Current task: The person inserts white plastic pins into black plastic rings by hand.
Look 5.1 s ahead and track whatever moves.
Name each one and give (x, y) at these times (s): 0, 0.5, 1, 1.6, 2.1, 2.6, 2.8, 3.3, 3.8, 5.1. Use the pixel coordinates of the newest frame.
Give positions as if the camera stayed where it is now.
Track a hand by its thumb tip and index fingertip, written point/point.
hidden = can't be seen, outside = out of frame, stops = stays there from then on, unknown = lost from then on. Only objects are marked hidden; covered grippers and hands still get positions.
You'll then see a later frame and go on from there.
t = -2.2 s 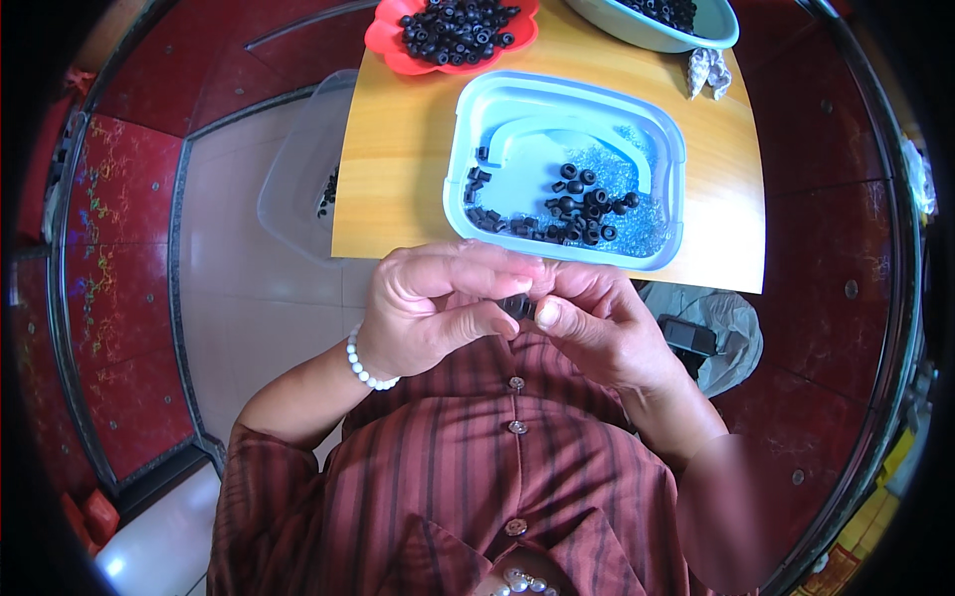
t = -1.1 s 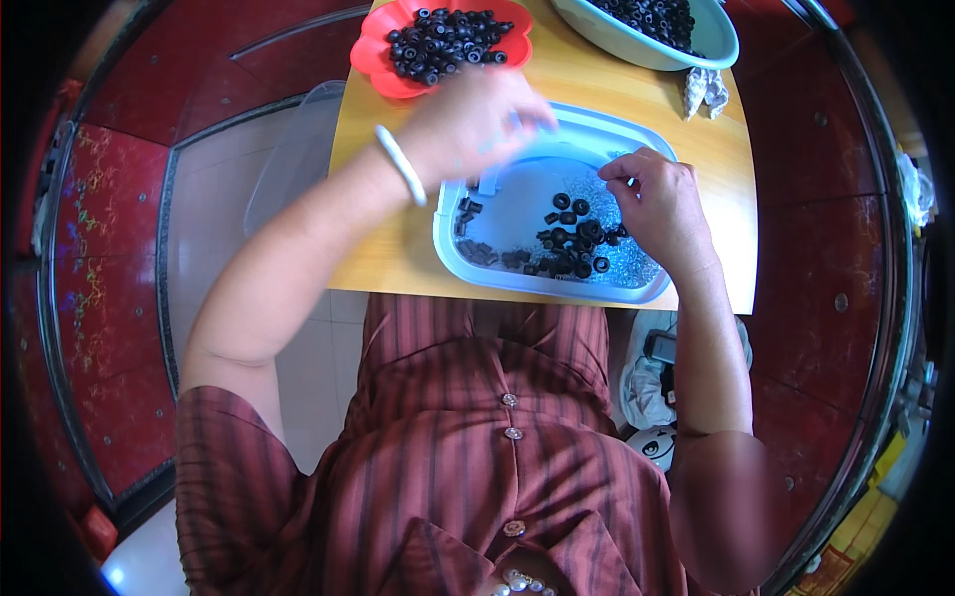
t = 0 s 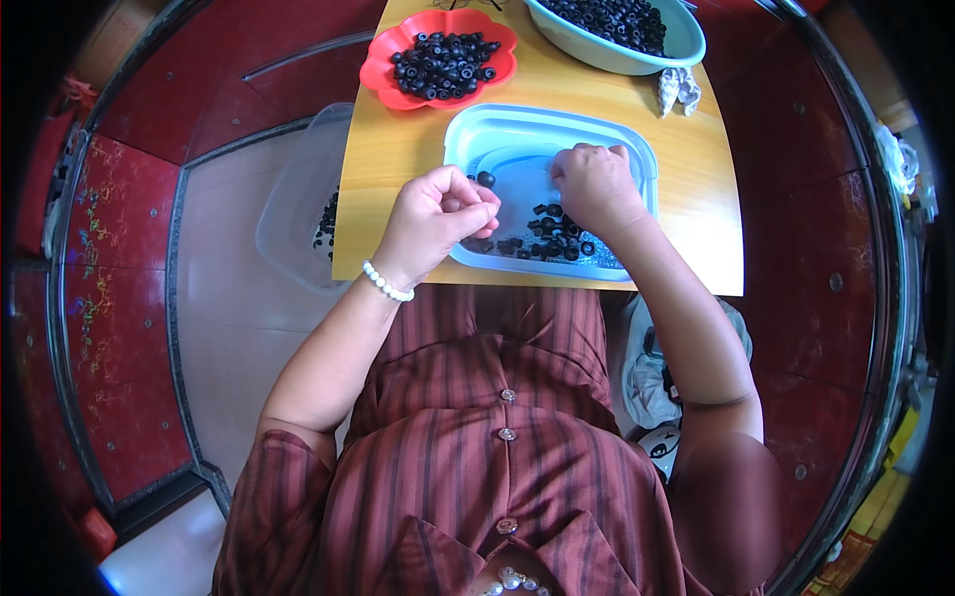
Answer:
black plastic ring: (485, 180) (513, 181) (539, 182) (507, 243) (512, 271) (500, 316) (468, 271) (470, 251) (506, 274) (510, 302)
small black plastic plunger: hidden hidden hidden hidden hidden hidden hidden (528, 200) (540, 268) (526, 308)
small silvery spring pin: hidden hidden (572, 180) (532, 255) (522, 273) (509, 315) (468, 272) (471, 251) (510, 272) hidden
left hand: (495, 203)/(478, 204) (545, 192)/(544, 172) (546, 185)/(553, 167) (485, 240)/(512, 225) (496, 268)/(516, 252) (486, 306)/(506, 294) (450, 270)/(482, 248) (448, 249)/(477, 236) (483, 273)/(507, 251) (501, 305)/(508, 282)
right hand: (577, 179)/(574, 179) (577, 180)/(578, 179) (585, 174)/(580, 167) (546, 259)/(548, 249) (535, 277)/(542, 268) (523, 317)/(528, 294) (554, 216)/(550, 215) (538, 208)/(536, 194) (563, 255)/(550, 250) (540, 292)/(508, 278)

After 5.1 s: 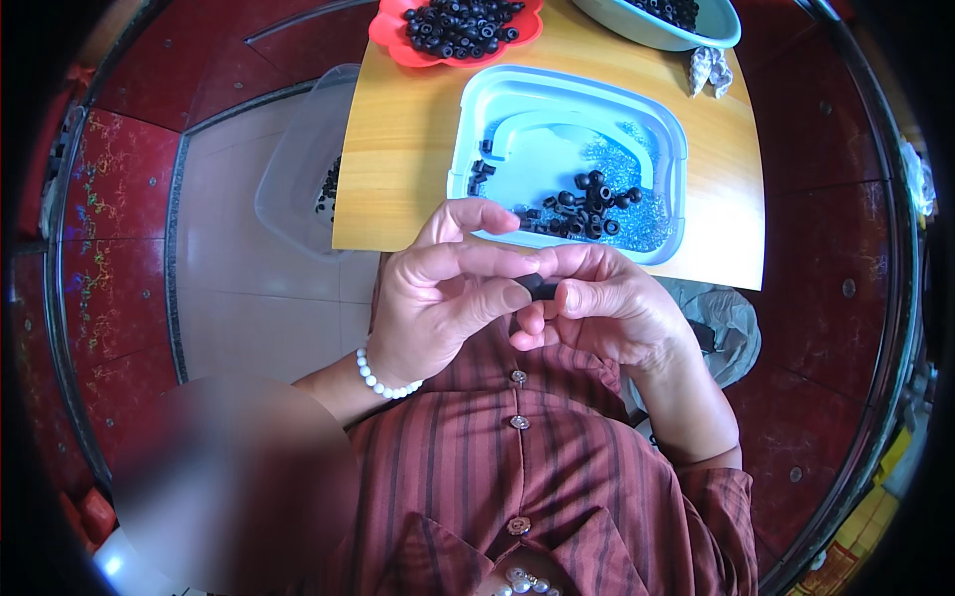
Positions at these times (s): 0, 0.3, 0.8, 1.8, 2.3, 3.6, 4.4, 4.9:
black plastic ring: (530, 285) (537, 297) (489, 56) hidden hidden hidden hidden hidden
black plastic ring: hidden hidden hidden hidden (529, 177) (518, 226) (441, 207) (489, 217)
small silvery spring pin: hidden hidden hidden hidden hidden (529, 242) (441, 207) (492, 217)
left hand: (519, 287)/(528, 263) (525, 312)/(536, 283) (478, 55)/(476, 31) (580, 184)/(578, 168) (511, 166)/(542, 160) (500, 223)/(520, 202) (421, 209)/(450, 185) (461, 217)/(493, 191)
right hand: (565, 276)/(528, 258) (564, 303)/(535, 272) (603, 179)/(595, 165) (607, 163)/(603, 152) (607, 150)/(604, 146) (546, 232)/(552, 222) (508, 167)/(511, 159) (548, 192)/(538, 193)

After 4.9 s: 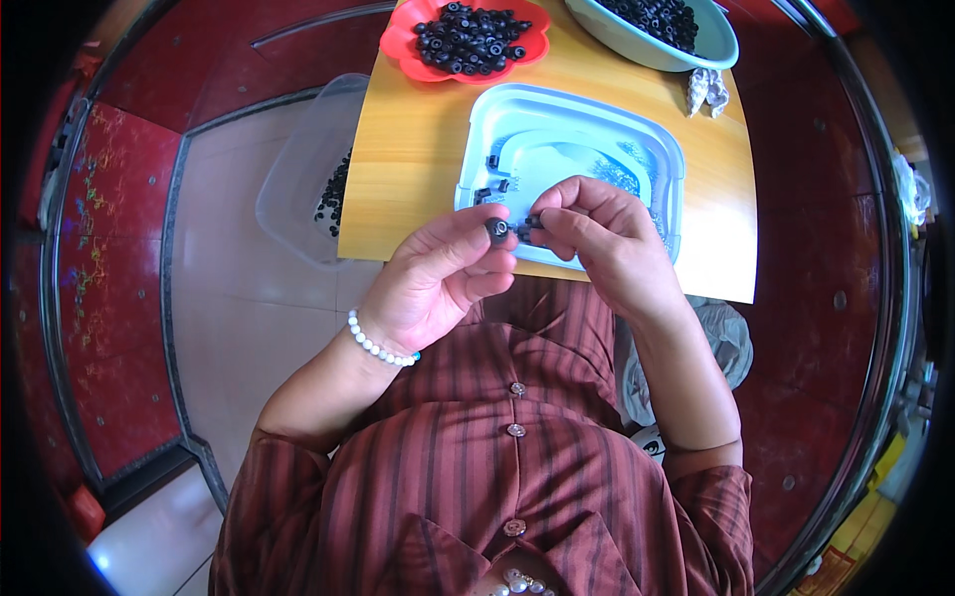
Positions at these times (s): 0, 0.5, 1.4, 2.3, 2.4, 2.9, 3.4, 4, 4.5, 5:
black plastic ring: (497, 229) (525, 248) (522, 262) (520, 274) (521, 274) (522, 279) (519, 299) (544, 144) (460, 11) hidden
small black plastic plunger: (534, 221) (551, 251) (543, 265) (555, 273) (553, 274) (545, 279) (538, 303) hidden hidden hidden
left hand: (470, 229)/(501, 204) (502, 247)/(528, 220) (507, 263)/(525, 238) (506, 280)/(523, 246) (505, 281)/(522, 248) (510, 282)/(525, 253) (511, 313)/(525, 277) (530, 145)/(536, 121) (480, 16)/(482, 2) (550, 212)/(558, 200)
right hand: (553, 207)/(543, 208) (575, 223)/(563, 230) (557, 246)/(555, 250) (585, 256)/(567, 254) (582, 254)/(565, 254) (572, 257)/(559, 259) (563, 290)/(520, 292) (604, 179)/(581, 185) (595, 161)/(606, 163) (621, 160)/(620, 149)

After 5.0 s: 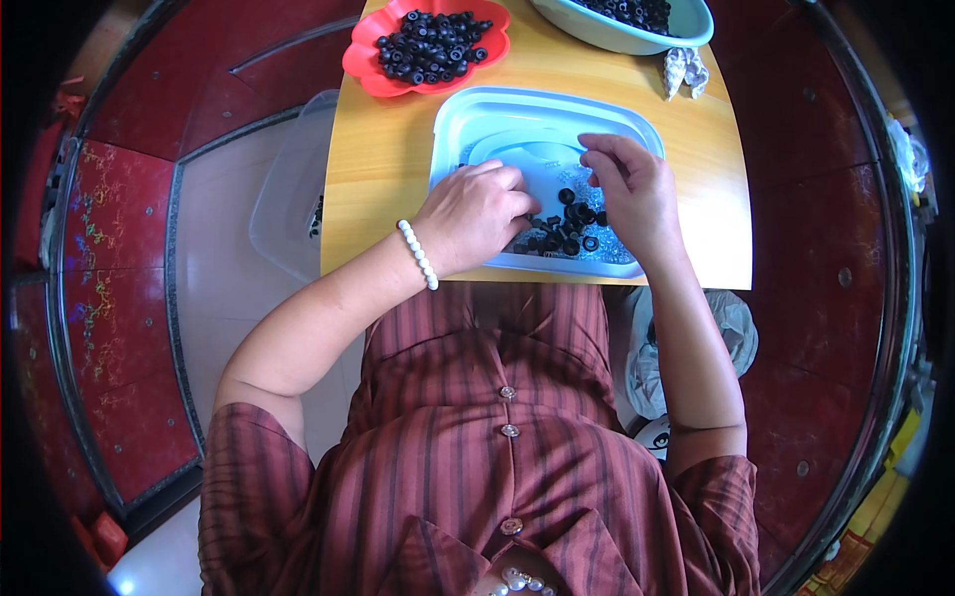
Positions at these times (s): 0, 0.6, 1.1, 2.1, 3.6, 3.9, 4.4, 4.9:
black plastic ring: hidden (497, 223) (499, 250) (462, 274) (489, 269) (491, 274) (489, 289) (493, 316)
small black plastic plunger: hidden hidden hidden hidden (519, 267) (510, 275) (508, 294) (511, 317)
small silvery spring pin: hidden (526, 240) (517, 249) (468, 278) (497, 267) hidden hidden hidden
left hand: (526, 217)/(534, 204) (471, 216)/(496, 206) (489, 261)/(493, 224) (440, 264)/(469, 256) (461, 269)/(489, 239) (464, 275)/(490, 242) (476, 297)/(492, 266) (481, 336)/(498, 293)
right hand: (593, 156)/(592, 144) (551, 234)/(542, 220) (541, 248)/(537, 240) (473, 256)/(486, 248) (540, 266)/(533, 244) (528, 271)/(526, 253) (532, 293)/(520, 270) (528, 314)/(504, 301)

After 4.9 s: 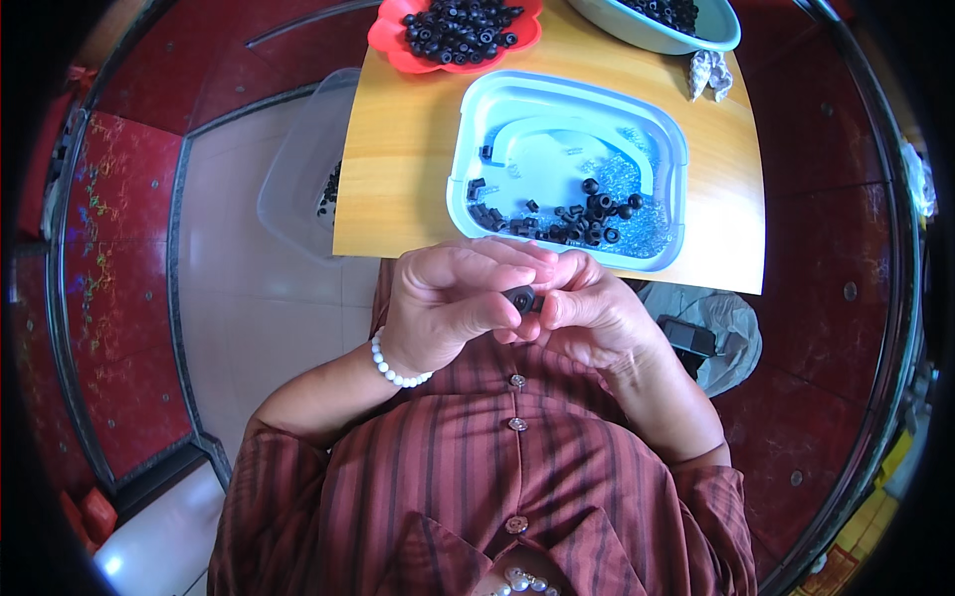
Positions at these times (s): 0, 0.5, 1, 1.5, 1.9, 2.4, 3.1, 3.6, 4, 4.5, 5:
black plastic ring: (519, 299) (536, 301) (519, 312) (514, 346) (523, 288) (481, 60) hidden hidden hidden hidden hidden
black plastic ring: hidden hidden hidden hidden hidden hidden hidden (587, 186) (584, 217) (545, 224) (539, 256)
small black plastic plunger: (537, 302) (564, 304) (545, 314) (540, 349) (545, 288) hidden hidden hidden hidden hidden hidden
small silvery spring pin: hidden hidden hidden hidden hidden hidden hidden hidden hidden (572, 227) (546, 259)
left hand: (506, 320)/(526, 276) (516, 336)/(548, 270) (517, 344)/(536, 289) (493, 372)/(530, 317) (523, 321)/(534, 269) (472, 67)/(474, 54) (516, 49)/(513, 36) (577, 188)/(591, 173) (573, 218)/(585, 199) (528, 222)/(556, 199) (526, 243)/(552, 235)
right hand: (555, 299)/(530, 285) (575, 288)/(539, 260) (566, 310)/(526, 286) (560, 341)/(535, 311) (563, 283)/(535, 277) (586, 185)/(576, 171) (587, 141)/(593, 139) (655, 186)/(651, 174) (618, 203)/(618, 195) (596, 225)/(594, 210) (558, 262)/(571, 255)

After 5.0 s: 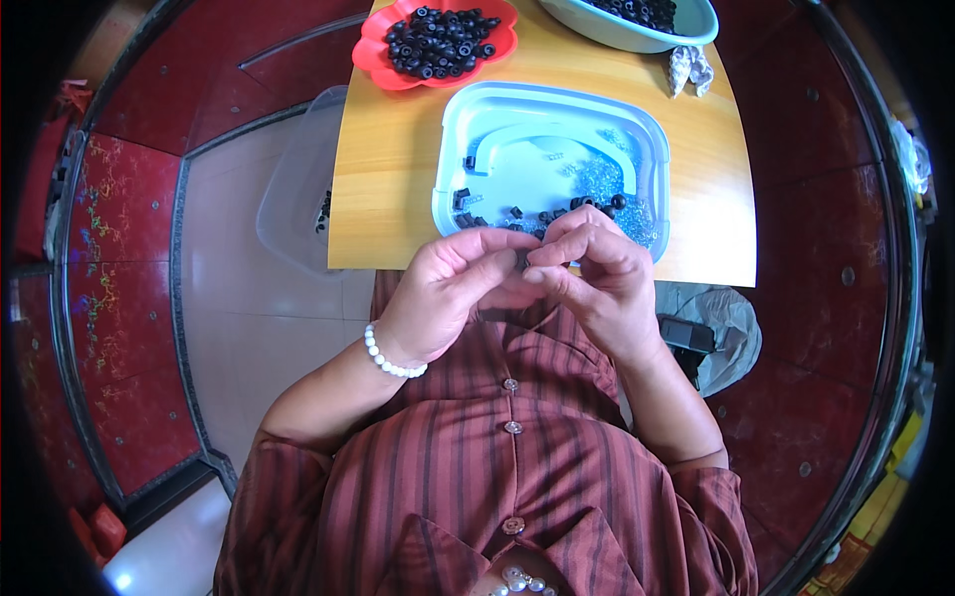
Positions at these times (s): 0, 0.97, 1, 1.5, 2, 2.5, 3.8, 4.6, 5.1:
black plastic ring: (522, 261) (467, 250) (469, 252) (505, 261) (503, 272) (511, 303) (528, 334) (480, 148) (403, 28)
small black plastic plunger: hidden hidden hidden (530, 259) (531, 280) (532, 301) (549, 329) hidden hidden
small silvery spring pin: (528, 264) (469, 252) (472, 252) hidden hidden hidden hidden hidden hidden
left hand: (508, 249)/(534, 240) (442, 247)/(476, 229) (444, 248)/(478, 228) (468, 259)/(506, 231) (476, 275)/(502, 241) (508, 314)/(521, 280) (536, 354)/(543, 302) (486, 157)/(485, 125) (421, 27)/(426, 9)
right hand: (541, 266)/(552, 258) (544, 214)/(533, 206) (540, 214)/(532, 205) (552, 239)/(546, 239) (529, 253)/(534, 251) (549, 293)/(516, 284) (574, 316)/(528, 299) (542, 206)/(530, 200) (564, 157)/(566, 156)

